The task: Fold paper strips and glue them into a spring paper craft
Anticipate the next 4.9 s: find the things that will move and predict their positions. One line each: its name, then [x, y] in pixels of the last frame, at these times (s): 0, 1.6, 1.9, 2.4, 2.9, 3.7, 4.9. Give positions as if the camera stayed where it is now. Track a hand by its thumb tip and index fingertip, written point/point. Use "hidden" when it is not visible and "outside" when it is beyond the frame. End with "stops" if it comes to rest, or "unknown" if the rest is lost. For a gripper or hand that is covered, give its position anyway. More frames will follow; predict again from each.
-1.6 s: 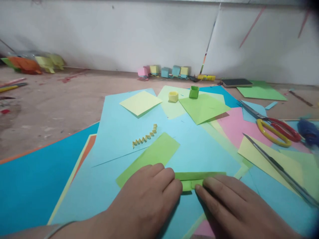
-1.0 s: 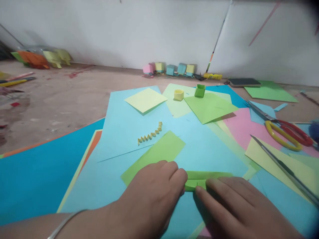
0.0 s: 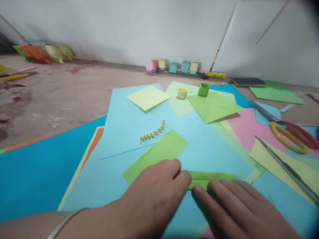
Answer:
folded green paper strip: [199, 179] [199, 180] [198, 180] [201, 182] [207, 186] [214, 219] [216, 152]
left hand: [173, 182]/[177, 193] [180, 193]/[176, 205] [181, 188]/[181, 196] [187, 188]/[183, 200] [195, 188]/[202, 176] [204, 222]/outside [214, 160]/[216, 179]
right hand: [214, 206]/[197, 192] [212, 201]/[198, 191] [215, 207]/[202, 192] [223, 204]/[206, 189] [224, 185]/[215, 185] [218, 220]/[223, 227] [216, 154]/[214, 157]

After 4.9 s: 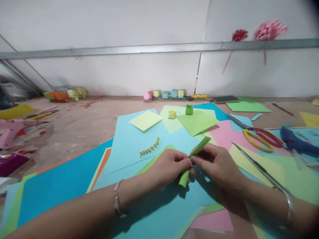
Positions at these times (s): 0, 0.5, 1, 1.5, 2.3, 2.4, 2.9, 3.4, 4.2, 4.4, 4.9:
folded green paper strip: [193, 155] [197, 170] [195, 175] [193, 174] [192, 158] [193, 158] [188, 153] [177, 150] [178, 158] [183, 162] [187, 167]
metal tweezers: [259, 167] [259, 167] [259, 167] [259, 167] [259, 167] [259, 167] [259, 167] [255, 167] [207, 166] [210, 169] [205, 167]
left hand: [193, 162]/[194, 175] [204, 181]/[204, 172] [199, 186]/[203, 173] [196, 188]/[203, 171] [187, 169]/[196, 166] [180, 167]/[194, 157] [175, 158]/[186, 152] [179, 160]/[180, 154] [185, 165]/[179, 154] [189, 172]/[184, 159] [188, 177]/[191, 172]
right hand: [192, 156]/[192, 159] [199, 155]/[195, 159] [195, 156]/[189, 157] [198, 159]/[183, 157] [202, 154]/[189, 147] [201, 159]/[190, 151] [198, 152]/[193, 148] [249, 158]/[254, 162] [203, 164]/[207, 176] [202, 167]/[206, 179] [200, 166]/[194, 173]

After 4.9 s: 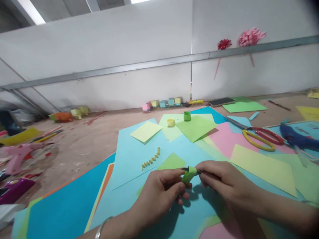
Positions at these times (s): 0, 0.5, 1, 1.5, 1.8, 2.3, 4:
folded green paper strip: [188, 176] [191, 177] [194, 178] [186, 171] [196, 185] [196, 191] [183, 168]
metal tweezers: [204, 174] [209, 177] [214, 174] [228, 157] [234, 149] stops
left hand: [190, 186]/[193, 180] [189, 189]/[197, 184] [194, 192]/[200, 196] [180, 181]/[182, 178] [180, 189]/[186, 191] [182, 197]/[188, 200] [173, 174]/[178, 177]
right hand: [201, 173]/[196, 181] [196, 178]/[205, 190] [198, 170]/[200, 181] unknown

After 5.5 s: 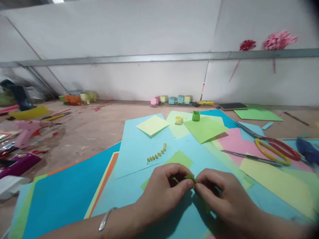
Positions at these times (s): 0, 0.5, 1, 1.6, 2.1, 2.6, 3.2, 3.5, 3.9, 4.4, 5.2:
folded green paper strip: [191, 179] [191, 175] [195, 174] [196, 184] [194, 181] [195, 195] [195, 196] [194, 196] [194, 195] [194, 193] [195, 191]
left hand: [192, 183]/[192, 183] [187, 172]/[184, 175] [185, 172]/[184, 177] [190, 182]/[190, 183] [197, 182]/[189, 181] [193, 190]/[190, 184] [188, 190]/[190, 183] [190, 188]/[190, 183] [198, 185]/[191, 184] [194, 189]/[191, 172] [195, 192]/[194, 202]
right hand: [197, 183]/[198, 193] [199, 180]/[201, 189] [202, 178]/[203, 182] [203, 187]/[198, 187] [195, 185]/[200, 194] [194, 183]/[197, 188] [197, 189]/[196, 191] [196, 186]/[193, 190] [197, 184]/[193, 187] [194, 179]/[194, 185] [203, 189]/[203, 200]

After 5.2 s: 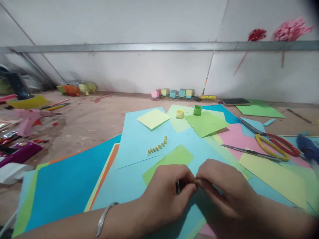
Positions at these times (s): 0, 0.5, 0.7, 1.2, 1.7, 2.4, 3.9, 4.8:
folded green paper strip: [195, 183] [196, 172] [194, 175] [200, 175] [200, 178] [198, 178] [204, 189] [194, 173]
left hand: [195, 183]/[194, 192] [187, 171]/[187, 172] [185, 165]/[185, 170] [184, 167]/[188, 175] [186, 169]/[195, 178] [189, 177]/[196, 182] [203, 180]/[197, 186] [185, 180]/[188, 178]
right hand: [203, 180]/[203, 190] [204, 169]/[204, 176] [200, 175]/[199, 176] [203, 184]/[200, 182] [202, 184]/[203, 182] [199, 178]/[200, 182] [202, 181]/[207, 185] [200, 175]/[195, 173]

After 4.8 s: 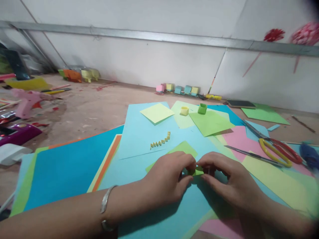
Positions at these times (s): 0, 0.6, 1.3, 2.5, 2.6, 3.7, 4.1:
folded green paper strip: [198, 171] [196, 174] [198, 169] [201, 170] [204, 168] [203, 170] [201, 168]
left hand: [188, 177]/[192, 175] [190, 175]/[191, 176] [195, 173]/[196, 171] [202, 181]/[199, 167] [202, 179]/[200, 167] [204, 176]/[200, 172] [196, 172]/[198, 166]
right hand: [204, 173]/[200, 171] [203, 176]/[198, 175] [203, 175]/[201, 168] [212, 171]/[199, 166] [213, 171]/[201, 162] [212, 168]/[206, 168] [209, 167]/[200, 167]

